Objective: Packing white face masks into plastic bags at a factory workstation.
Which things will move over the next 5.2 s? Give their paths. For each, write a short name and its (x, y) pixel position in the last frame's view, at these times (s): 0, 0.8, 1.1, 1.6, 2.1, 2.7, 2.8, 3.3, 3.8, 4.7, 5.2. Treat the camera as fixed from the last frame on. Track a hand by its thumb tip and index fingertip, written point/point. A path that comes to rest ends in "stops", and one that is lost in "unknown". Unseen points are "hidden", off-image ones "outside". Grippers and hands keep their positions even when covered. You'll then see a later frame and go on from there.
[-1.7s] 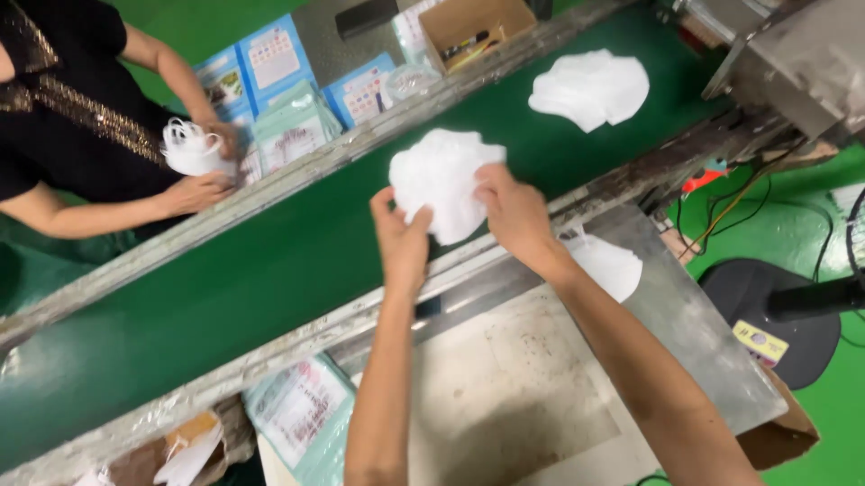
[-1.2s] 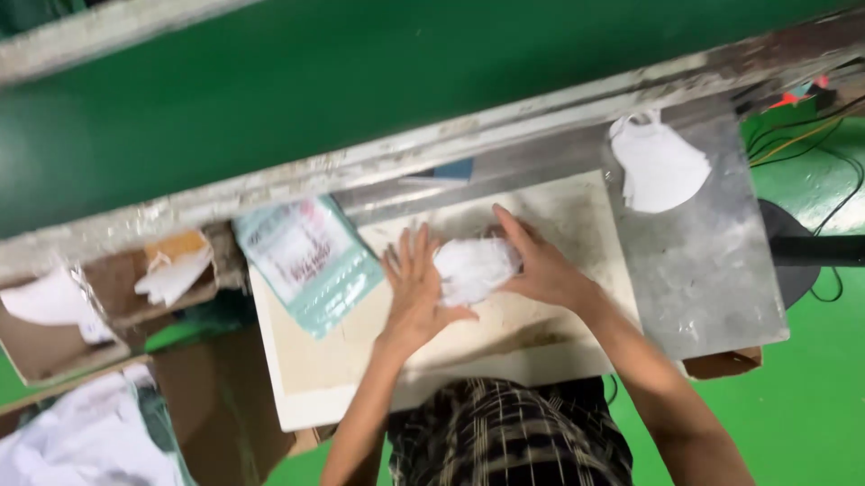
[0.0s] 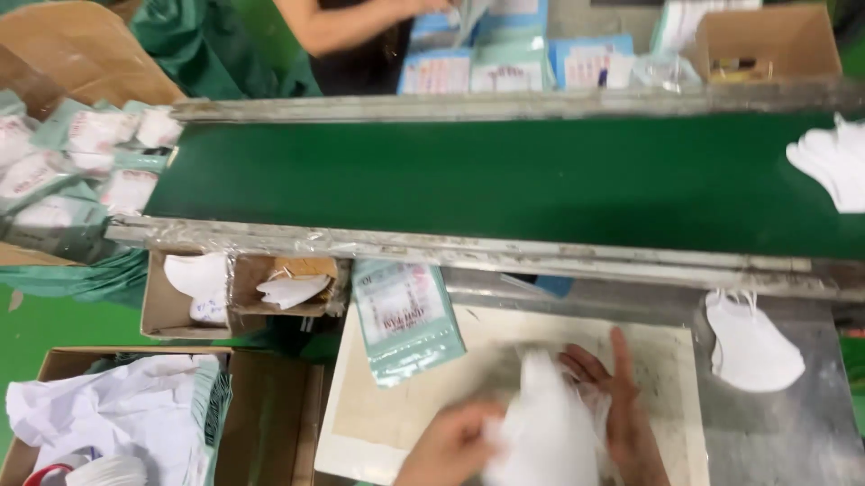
stack of white face masks: (543, 425) (580, 452) (535, 364) (526, 386) (516, 386) (483, 379) (494, 389) (539, 393) (483, 363) (498, 443) (502, 424)
teal printed plastic bag: (407, 319) (407, 319) (407, 319) (407, 319) (421, 312) (435, 312) (438, 317) (504, 334) (412, 358) (496, 436) (500, 411)
left hand: (506, 432)/(510, 405) (526, 425)/(535, 397) (503, 386)/(495, 359) (520, 400)/(506, 362) (412, 348)/(413, 338) (440, 370)/(441, 360) (450, 377)/(450, 361) (490, 411)/(475, 376) (470, 385)/(456, 358) (496, 435)/(490, 413) (474, 395)/(476, 387)
right hand: (593, 386)/(602, 332) (554, 433)/(566, 380) (538, 394)/(565, 329) (527, 391)/(557, 330) (535, 369)/(529, 355) (495, 357)/(488, 351) (502, 364)/(496, 358) (554, 371)/(545, 364) (531, 400)/(535, 330) (528, 444)/(517, 434) (556, 390)/(558, 378)

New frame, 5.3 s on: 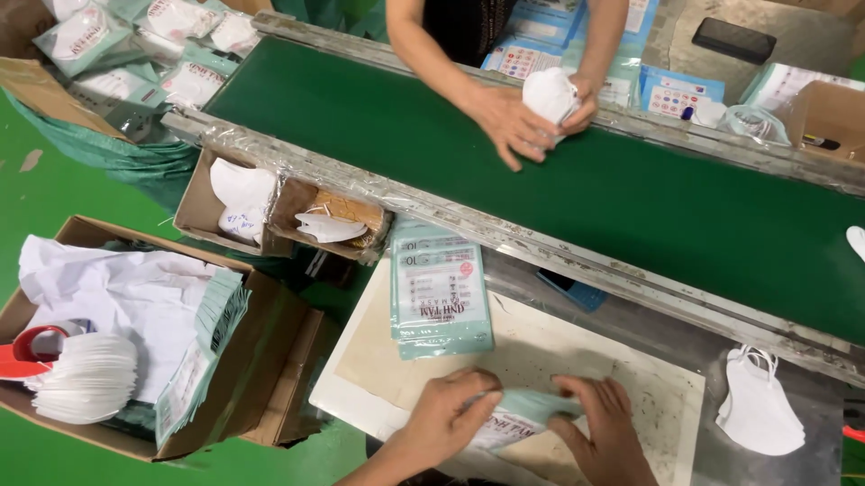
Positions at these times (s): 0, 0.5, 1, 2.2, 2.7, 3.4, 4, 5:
stack of white face masks: (503, 427) (534, 448) (267, 80) hidden hidden hidden hidden hidden
teal printed plastic bag: (516, 418) (536, 440) (266, 88) hidden hidden hidden hidden hidden
stack of white face masks: hidden (775, 234) (775, 234) (779, 317) (599, 412) (571, 389) outside (558, 402)
left hand: (497, 396)/(498, 391) (528, 415)/(529, 400) (294, 253)/(313, 238) (680, 309)/(696, 268) (565, 438)/(576, 371) (535, 405)/(533, 382) (508, 411)/(519, 388) (539, 421)/(529, 378)
right hand: (558, 409)/(562, 394) (554, 411)/(560, 408) (589, 403)/(598, 378) (756, 340)/(845, 297) (573, 424)/(616, 369) (567, 425)/(610, 370) (602, 402)/(574, 361) (539, 422)/(601, 373)

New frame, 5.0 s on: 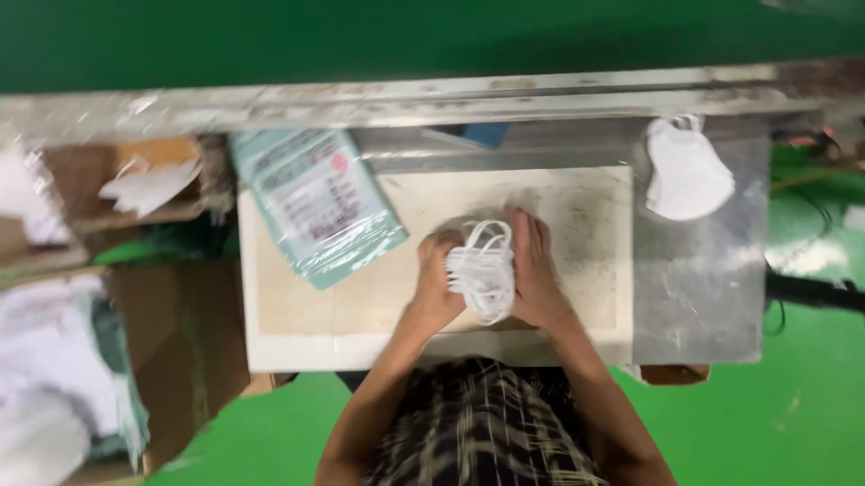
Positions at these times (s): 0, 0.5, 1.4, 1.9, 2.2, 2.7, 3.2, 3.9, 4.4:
stack of white face masks: (484, 274) (473, 270) (436, 281) (465, 273) (423, 254) (396, 274) (450, 349) (444, 327) (478, 332)
teal printed plastic bag: (322, 209) (332, 204) (372, 238) (422, 224) (343, 248) (379, 279) (455, 326) (448, 308) (481, 318)
left hand: (483, 280)/(457, 245) (351, 259)/(347, 250) (385, 280)/(379, 277) (412, 296)/(392, 265) (411, 275)/(401, 250) (445, 289)/(443, 268) (451, 334)/(441, 318) (417, 303)/(415, 290) (460, 301)/(462, 291)
right hand: (480, 286)/(526, 210) (493, 259)/(488, 238) (445, 267)/(441, 259) (486, 249)/(477, 235) (503, 252)/(506, 189) (452, 275)/(439, 249) (469, 323)/(455, 323) (486, 273)/(486, 268) (502, 288)/(502, 283)

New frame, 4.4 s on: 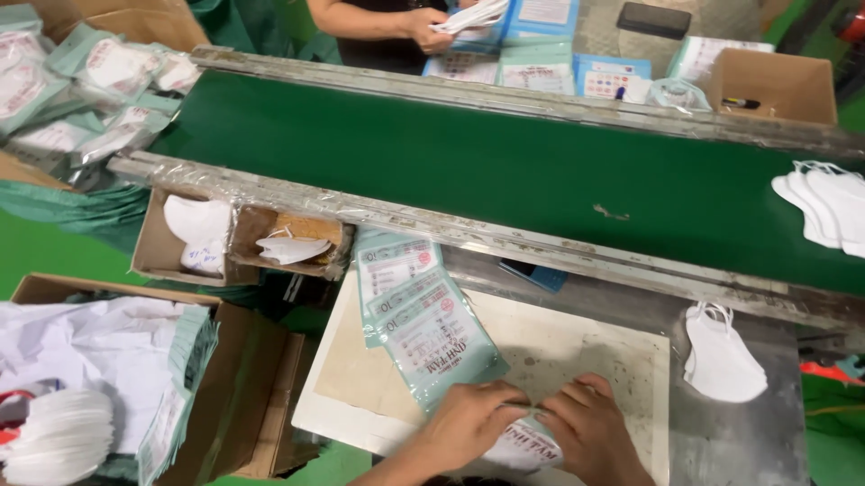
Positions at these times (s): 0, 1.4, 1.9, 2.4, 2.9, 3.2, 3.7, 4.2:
stack of white face masks: (824, 207) (824, 207) (824, 207) (795, 178) outside (660, 333) (599, 376) (598, 371)
teal printed plastic bag: (443, 347) (443, 347) (443, 347) (443, 347) (443, 347) (443, 347) (360, 353) (397, 340)
left hand: (514, 408)/(516, 401) (592, 444)/(579, 435) (553, 283)/(550, 272) (671, 205)/(642, 183) (583, 316)/(592, 282) (558, 390)/(557, 319) (380, 400)/(362, 377) (418, 354)/(412, 356)
right hand: (547, 416)/(548, 412) (525, 352)/(529, 341) (631, 335)/(641, 320) (689, 239)/(696, 221) (667, 339)/(689, 268) (588, 397)/(614, 340) (598, 420)/(615, 394) (600, 414)/(635, 380)

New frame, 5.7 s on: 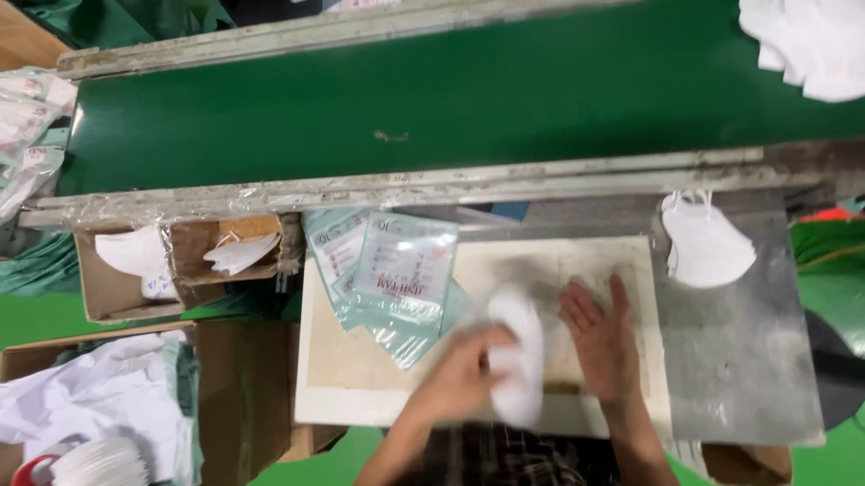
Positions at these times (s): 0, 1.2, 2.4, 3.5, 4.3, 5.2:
stack of white face masks: (515, 358) (520, 345) (461, 359) (461, 317) (464, 388) (492, 380)
teal printed plastic bag: (407, 273) (407, 273) (415, 291) (378, 326) (468, 378) (489, 374)
left hand: (504, 419)/(514, 394) (519, 360)/(502, 328) (428, 356)/(426, 348) (452, 345)/(441, 318) (465, 363)/(454, 356) (488, 364)/(485, 344)
right hand: (630, 314)/(617, 275) (534, 367)/(542, 332) (477, 340)/(470, 333) (492, 343)/(493, 311) (502, 367)/(487, 354) (507, 356)/(507, 345)

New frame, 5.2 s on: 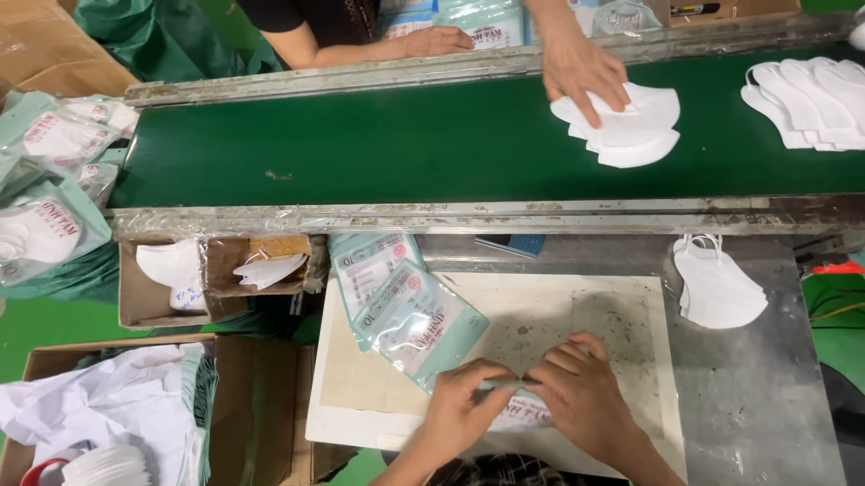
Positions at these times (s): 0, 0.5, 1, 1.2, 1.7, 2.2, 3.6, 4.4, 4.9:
stack of white face masks: (519, 409) (362, 246) hidden hidden hidden hidden hidden hidden hidden
teal printed plastic bag: (516, 402) (346, 249) hidden hidden hidden hidden hidden hidden hidden
teal printed plastic bag: (422, 327) (422, 327) (403, 319) (413, 332) (416, 316) (402, 308) stops
stack of white face masks: (807, 104) (807, 104) (807, 104) (807, 104) (807, 104) (807, 104) (542, 336) (525, 452) (532, 385)
left hand: (512, 393)/(510, 373) (310, 315)/(319, 308) (449, 348)/(452, 336) (505, 399)/(504, 370) (415, 343)/(422, 309) (474, 213)/(462, 188) (542, 368)/(521, 318) (481, 432)/(481, 408) (494, 389)/(491, 369)
right hand: (531, 386)/(532, 375) (576, 319)/(581, 295) (552, 312)/(554, 300) (555, 317)/(556, 307) (555, 321)/(556, 309) (647, 245)/(659, 226) (534, 373)/(568, 293) (614, 335)/(600, 306) (581, 345)/(537, 335)

